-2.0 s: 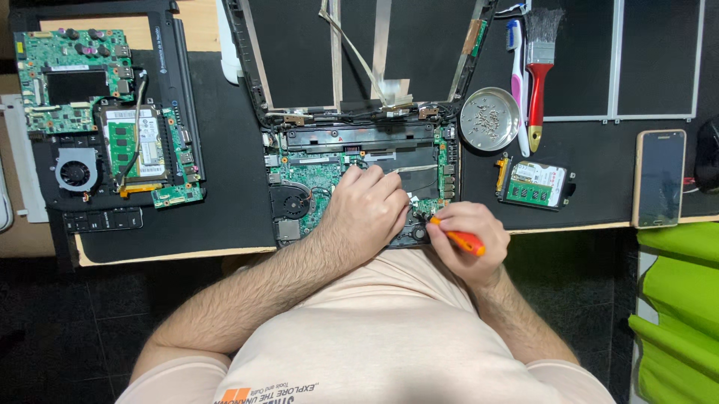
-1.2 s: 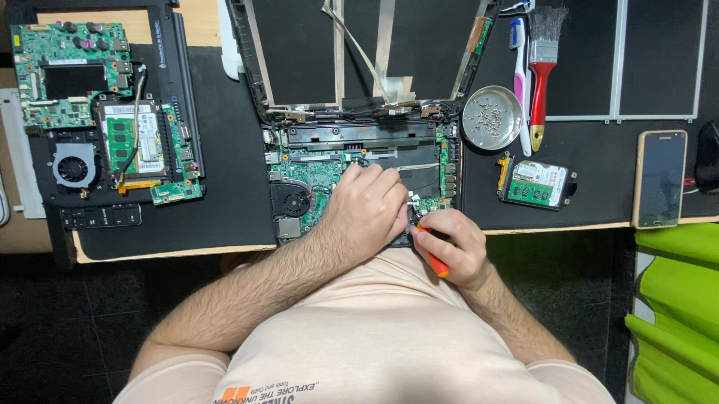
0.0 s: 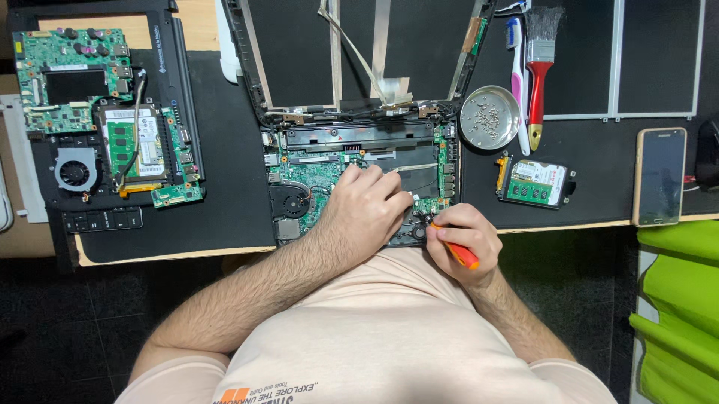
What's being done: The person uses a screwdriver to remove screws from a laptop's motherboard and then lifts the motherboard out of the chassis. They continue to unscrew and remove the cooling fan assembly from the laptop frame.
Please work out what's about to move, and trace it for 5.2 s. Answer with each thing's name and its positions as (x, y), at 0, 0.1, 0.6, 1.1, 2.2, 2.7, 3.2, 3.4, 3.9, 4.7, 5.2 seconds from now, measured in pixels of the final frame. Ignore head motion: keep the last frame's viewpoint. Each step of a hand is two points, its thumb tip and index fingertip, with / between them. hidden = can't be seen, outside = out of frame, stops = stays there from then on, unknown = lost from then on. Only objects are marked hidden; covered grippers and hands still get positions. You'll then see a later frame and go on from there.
orange-handled screwdriver: (456, 248) (456, 248) (479, 237) (490, 236) (496, 233) (474, 220) (414, 212) (416, 215) (441, 207) (432, 206) (431, 204)
left hand: (405, 202)/(400, 204) (405, 202)/(401, 204) (402, 204)/(397, 209) (415, 215)/(409, 209) (414, 227)/(418, 222) (299, 202)/(296, 210) (331, 230)/(318, 226) (360, 233)/(346, 229) (367, 214)/(356, 216) (293, 205)/(287, 217) (284, 205)/(289, 215)
right hand: (427, 223)/(437, 234) (427, 222)/(436, 234) (450, 218)/(470, 227) (460, 218)/(485, 227) (469, 217)/(490, 223) (446, 221)/(493, 205) (393, 217)/(416, 192) (395, 217)/(420, 197) (419, 206)/(447, 188) (412, 206)/(437, 187) (409, 205)/(436, 187)

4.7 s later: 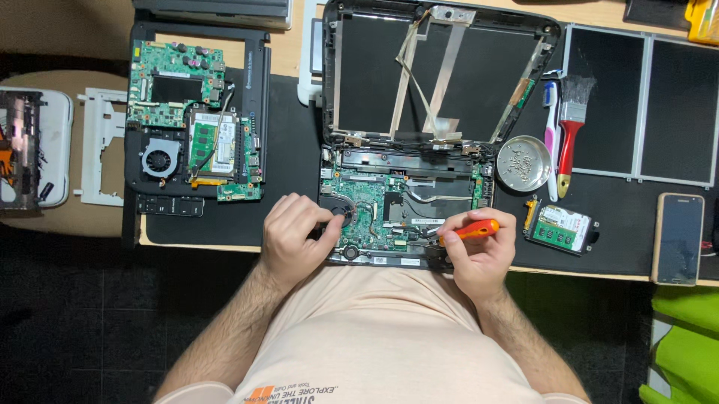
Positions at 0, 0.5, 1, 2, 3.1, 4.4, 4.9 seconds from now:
orange-handled screwdriver: (465, 232) (465, 230) (442, 238) (414, 259) (418, 247) (414, 243) (420, 236)
left hand: (342, 212)/(335, 222) (336, 211)/(338, 221) (350, 220)/(372, 200) (349, 214)/(352, 210) stops
right hand: (447, 230)/(472, 216) (444, 228)/(472, 215) (424, 238)/(449, 220) (405, 266)/(397, 246) (413, 260)/(423, 241) (403, 258)/(409, 228) (418, 243)/(415, 225)

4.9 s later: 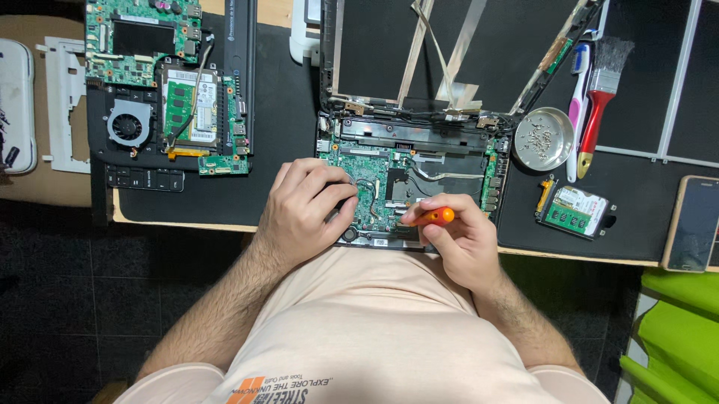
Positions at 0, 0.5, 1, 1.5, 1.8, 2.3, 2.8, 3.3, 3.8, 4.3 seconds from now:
orange-handled screwdriver: (429, 218) (430, 221) (422, 233) (423, 238) (423, 237) (433, 219) stops
right hand: (426, 225)/(424, 206) (426, 229)/(425, 209) (421, 246)/(412, 208) (409, 255)/(422, 230) (409, 259)/(420, 223) (429, 226)/(429, 207) (429, 219)/(429, 201) stops

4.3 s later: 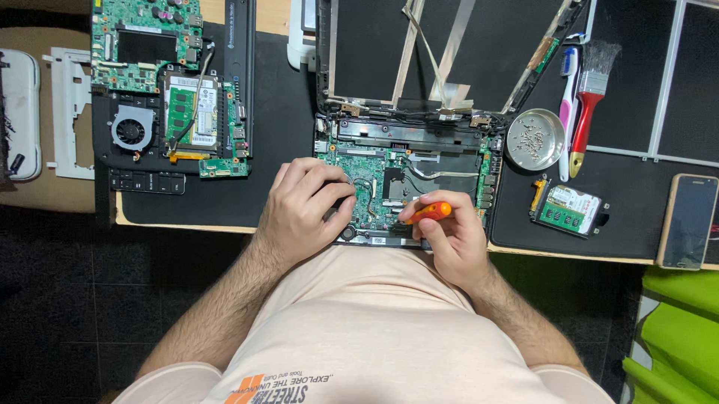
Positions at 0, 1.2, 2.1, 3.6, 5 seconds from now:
orange-handled screwdriver: (427, 213) (427, 218) (575, 188) (368, 215) hidden
left hand: (353, 192)/(352, 192) (352, 192)/(351, 192) (351, 194)/(350, 193) (332, 220)/(323, 220) (336, 220)/(322, 222)
right hand: (423, 218)/(423, 200) (425, 224)/(422, 204) (544, 171)/(552, 166) (356, 218)/(364, 206) (335, 248)/(324, 243)

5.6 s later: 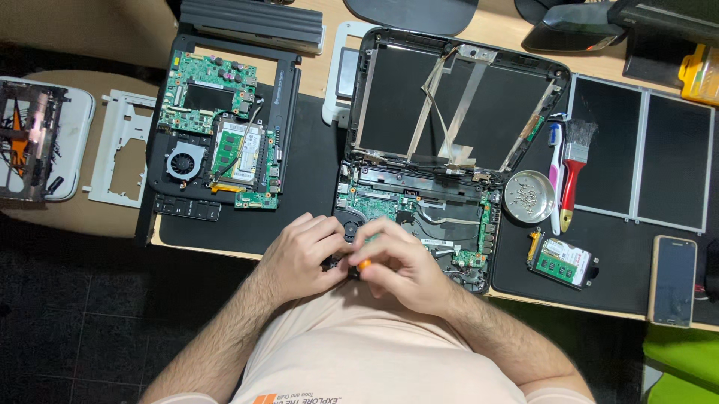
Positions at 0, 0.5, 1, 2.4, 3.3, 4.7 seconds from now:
orange-handled screwdriver: (363, 265) (363, 266) (367, 272) (367, 266) (381, 246) (598, 228)
right hand: (363, 269)/(355, 263) (366, 262)/(347, 261) (357, 284)/(352, 269) (366, 263)/(352, 265) (373, 254)/(365, 238) (578, 215)/(584, 217)

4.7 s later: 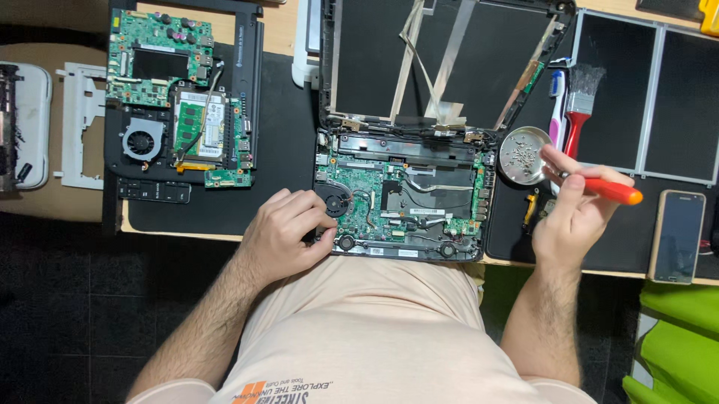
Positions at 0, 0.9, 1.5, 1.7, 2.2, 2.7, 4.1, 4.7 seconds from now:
orange-handled screwdriver: (600, 187) (450, 258) (432, 243) (426, 241) (442, 247) (448, 235) (465, 205) (474, 219)
green laptop motherboard: (365, 200) (365, 200) (365, 200) (364, 202) (366, 199) (365, 196) (375, 199) (378, 213)
left hand: (331, 225)/(327, 227) (332, 225)/(328, 229) (332, 226)/(327, 230) (331, 228)/(326, 230) (336, 236)/(337, 221) (341, 236)/(341, 223) (355, 242)/(339, 239) (367, 266)/(349, 260)
right hand: (578, 174)/(586, 176) (419, 241)/(416, 219) (420, 241)/(413, 216) (416, 238)/(414, 215) (422, 228)/(418, 214) (425, 219)/(420, 203) (438, 212)/(436, 197) (445, 226)/(444, 214)

